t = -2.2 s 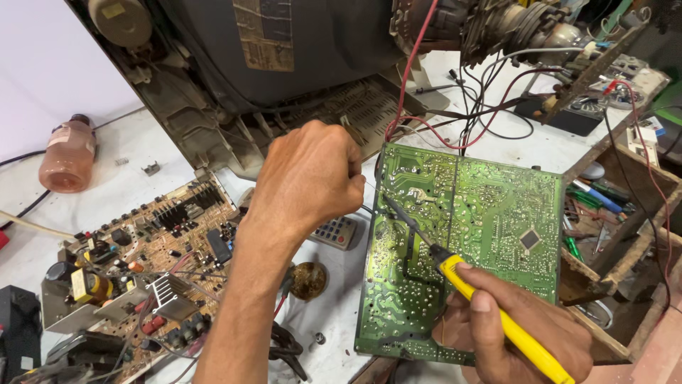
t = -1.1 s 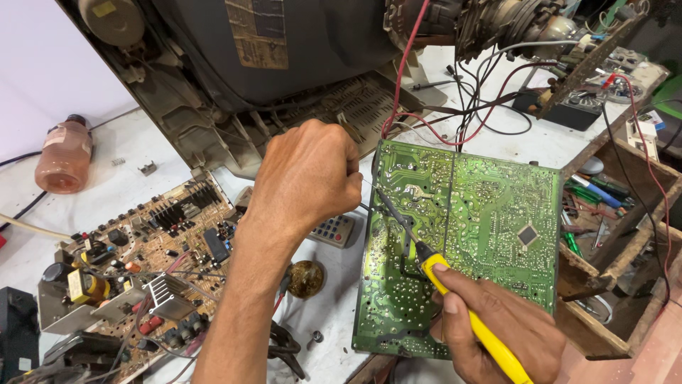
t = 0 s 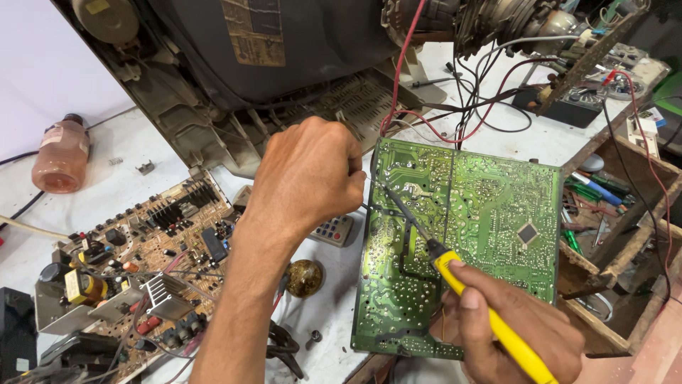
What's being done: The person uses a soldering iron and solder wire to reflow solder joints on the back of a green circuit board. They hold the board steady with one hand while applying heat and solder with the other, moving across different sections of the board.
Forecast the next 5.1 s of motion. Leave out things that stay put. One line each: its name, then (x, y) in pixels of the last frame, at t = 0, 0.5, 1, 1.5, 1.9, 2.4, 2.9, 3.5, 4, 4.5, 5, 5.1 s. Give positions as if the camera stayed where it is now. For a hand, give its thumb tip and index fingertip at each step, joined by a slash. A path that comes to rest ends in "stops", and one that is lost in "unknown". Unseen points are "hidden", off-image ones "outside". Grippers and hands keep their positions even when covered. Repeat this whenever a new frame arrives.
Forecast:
yellow soldering iron: (461, 279) (467, 274) (473, 277) (476, 276) (465, 275) (458, 272) (481, 274) (484, 283) (491, 282) (486, 279) stops
solder wire on green spool: (369, 179) (370, 180) (365, 174) (365, 177) (365, 176) (365, 177) (368, 183) (369, 194) (371, 191) stops
left hand: (345, 177)/(345, 173) (360, 177)/(348, 175) (341, 172)/(346, 170) (341, 175)/(345, 172) (340, 175)/(345, 173) (341, 176)/(346, 174) (349, 180)/(346, 176) (354, 190)/(349, 179) (355, 187)/(351, 181) stops
right hand: (473, 279)/(467, 259) (484, 272)/(472, 253) (491, 273)/(478, 253) (495, 273)/(481, 253) (480, 275)/(470, 252) (466, 275)/(458, 248) (502, 273)/(486, 250) (507, 274)/(490, 260) (515, 275)/(497, 261) (506, 269)/(492, 253) stops

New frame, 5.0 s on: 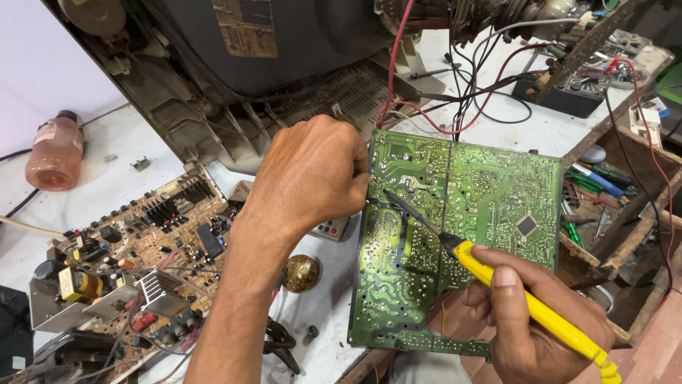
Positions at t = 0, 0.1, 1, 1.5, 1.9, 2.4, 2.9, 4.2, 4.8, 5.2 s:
yellow soldering iron: (486, 272) (485, 273) (491, 272) (489, 272) (490, 272) (488, 273) (494, 272) (474, 288) (491, 284) (500, 276)
left hand: (353, 179)/(352, 174) (353, 179)/(352, 175) (356, 178)/(353, 173) (354, 178)/(353, 172) (355, 177)/(354, 171) (355, 178)/(355, 171) (352, 179)/(358, 174) (360, 189)/(360, 181) stops
right hand: (505, 262)/(491, 247) (505, 263)/(490, 248) (513, 263)/(497, 246) (510, 261)/(494, 247) (510, 260)/(495, 247) (508, 264)/(491, 249) (519, 264)/(502, 248) (489, 283)/(480, 269) (511, 278)/(499, 262) (524, 266)/(504, 250)

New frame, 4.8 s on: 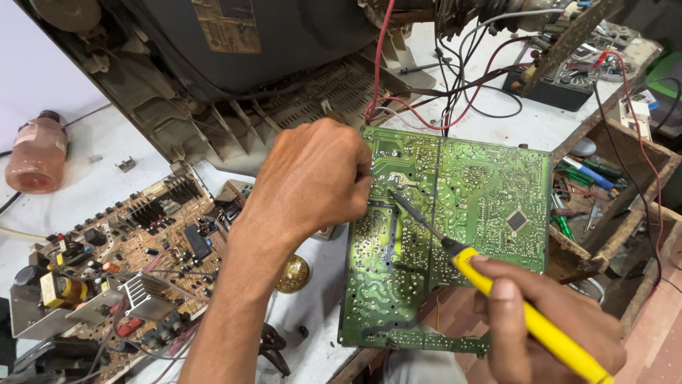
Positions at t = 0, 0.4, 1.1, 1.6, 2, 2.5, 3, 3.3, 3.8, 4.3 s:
yellow soldering iron: (484, 281) (492, 272) (510, 272) (517, 270) (532, 265) (542, 259) (526, 264) stops
solder wire on green spool: (374, 183) (375, 187) (377, 183) (378, 180) (382, 180) (387, 184) stops
left hand: (351, 182)/(353, 178) (354, 183)/(356, 180) (356, 185)/(357, 180) (356, 182)/(356, 180) (357, 184)/(361, 182) (367, 187)/(367, 182) (361, 184)/(364, 181) (363, 184)/(364, 181) (365, 186)/(368, 182) (368, 187)/(364, 183)
right hand: (503, 274)/(491, 259) (516, 262)/(496, 246) (539, 259)/(513, 248) (548, 259)/(522, 245) (566, 254)/(542, 243) (577, 250)/(547, 242) (556, 252)/(526, 242) (552, 247)/(523, 238) stops

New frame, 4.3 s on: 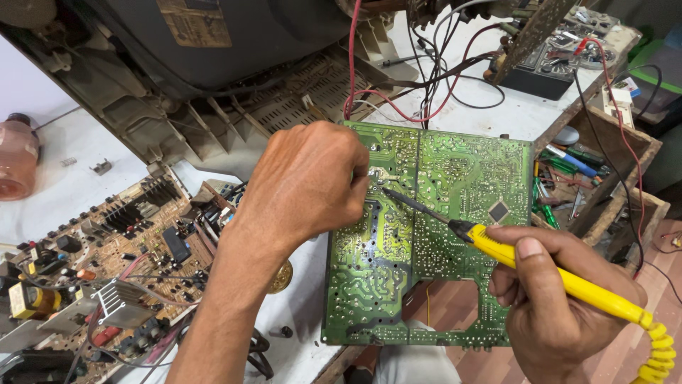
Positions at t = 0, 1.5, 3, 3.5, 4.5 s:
yellow soldering iron: (505, 254) (541, 236) (571, 220) (564, 221) (563, 221)
solder wire on green spool: (371, 182) (384, 189) (397, 184) (400, 193) (400, 198)
left hand: (350, 182)/(346, 179) (366, 190)/(356, 188) (374, 189)/(370, 191) (379, 190)/(375, 193) (377, 196)/(375, 199)
right hand: (532, 236)/(504, 230) (585, 221)/(543, 218) (629, 206)/(580, 210) (610, 208)/(563, 212) (612, 205)/(562, 209)

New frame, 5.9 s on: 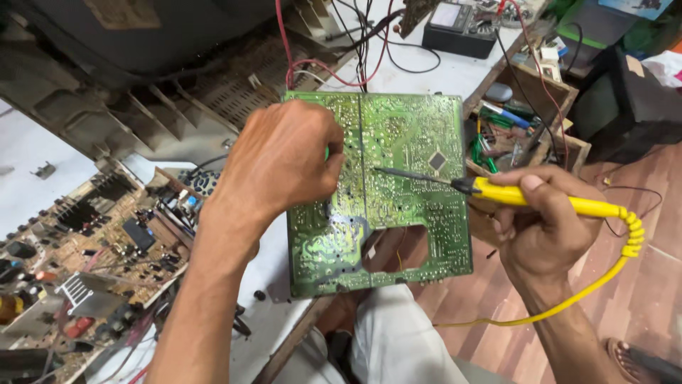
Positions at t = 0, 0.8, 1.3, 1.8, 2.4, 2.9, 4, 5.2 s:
yellow soldering iron: (501, 193) (506, 183) (498, 190) (511, 198) (512, 210) (510, 215) (510, 220) (497, 221)
solder wire on green spool: (328, 155) (328, 151) (328, 151) (332, 154) (343, 174) (346, 181) (349, 178) (353, 183)
left hand: (323, 156)/(326, 154) (322, 158)/(328, 156) (325, 156)/(332, 150) (326, 164)/(340, 156) (335, 185)/(345, 177) (338, 191)/(343, 184) (342, 187)/(345, 182) (350, 192)/(353, 185)
right hand: (539, 178)/(508, 181) (547, 177)/(514, 174) (537, 180)/(502, 181) (552, 190)/(513, 192) (554, 200)/(515, 207) (548, 210)/(515, 210) (546, 219)/(515, 212) (530, 223)/(502, 214)

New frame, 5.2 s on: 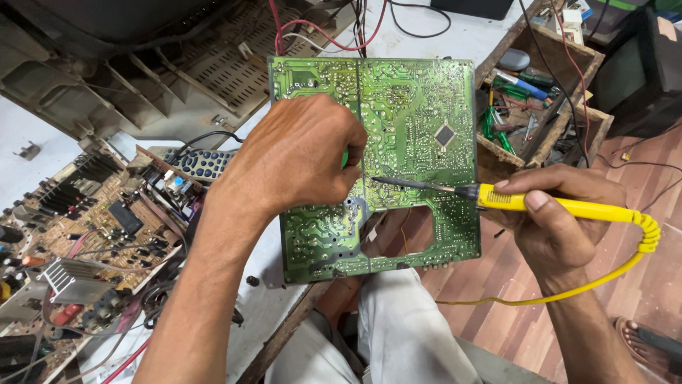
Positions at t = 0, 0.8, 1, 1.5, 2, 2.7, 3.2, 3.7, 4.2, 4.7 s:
yellow soldering iron: (505, 199) (502, 198) (502, 197) (504, 190) (504, 181) (503, 178) (508, 178) (513, 182) (510, 181) (507, 180)
right hand: (542, 203)/(511, 192) (536, 197)/(506, 192) (537, 195)/(506, 192) (541, 181)/(506, 185) (541, 164)/(504, 173) (540, 160)/(504, 171) (547, 161)/(511, 174) (556, 166)/(517, 178) (551, 166)/(514, 176) (544, 165)/(508, 174)

